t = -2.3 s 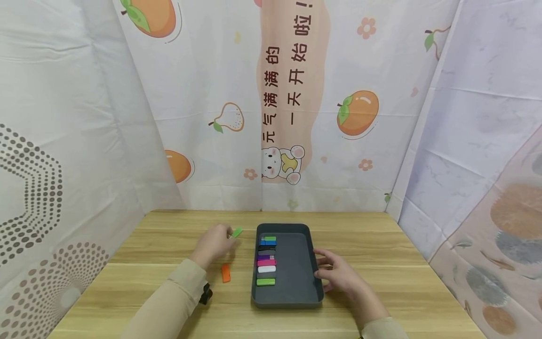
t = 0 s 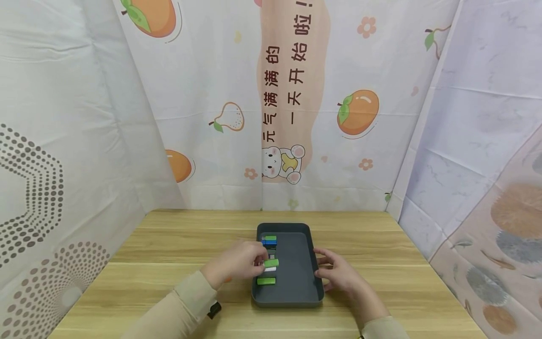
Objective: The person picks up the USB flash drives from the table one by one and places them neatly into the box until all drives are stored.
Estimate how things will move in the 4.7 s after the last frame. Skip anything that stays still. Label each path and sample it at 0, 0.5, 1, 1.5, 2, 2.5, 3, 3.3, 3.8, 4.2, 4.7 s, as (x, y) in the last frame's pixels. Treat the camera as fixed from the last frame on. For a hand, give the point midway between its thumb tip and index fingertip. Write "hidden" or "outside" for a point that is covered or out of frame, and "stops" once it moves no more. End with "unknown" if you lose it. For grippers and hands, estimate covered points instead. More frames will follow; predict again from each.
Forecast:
green USB flash drive: (270, 264) (270, 272) (270, 279) (269, 285) stops
left hand: (262, 268) (262, 277) (261, 284) (259, 289) (258, 292) (256, 292) (258, 288) (262, 273) (260, 252) (250, 248) (241, 249)

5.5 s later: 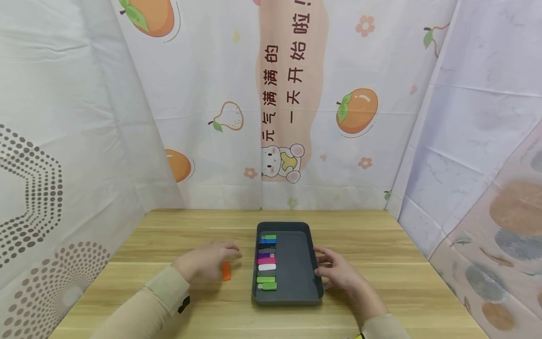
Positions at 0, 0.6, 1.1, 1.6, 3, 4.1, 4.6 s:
orange USB flash drive: (226, 271) (226, 271) (226, 271) (227, 271) (234, 270) (245, 248) (257, 251)
left hand: (226, 268) (219, 278) (220, 279) (220, 278) (229, 275) (242, 255) (254, 259)

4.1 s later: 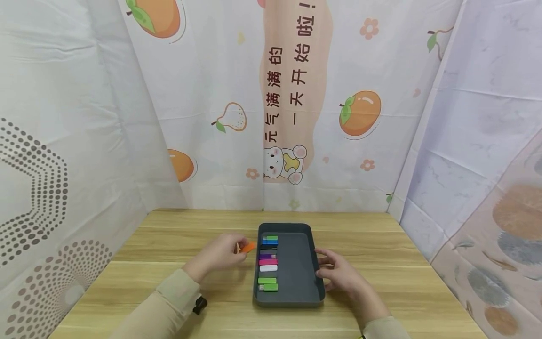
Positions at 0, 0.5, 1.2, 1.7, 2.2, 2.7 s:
orange USB flash drive: (248, 248) (260, 252) (268, 267) (269, 277) (270, 284) hidden
left hand: (244, 256) (256, 259) (263, 274) (264, 285) (265, 292) unknown

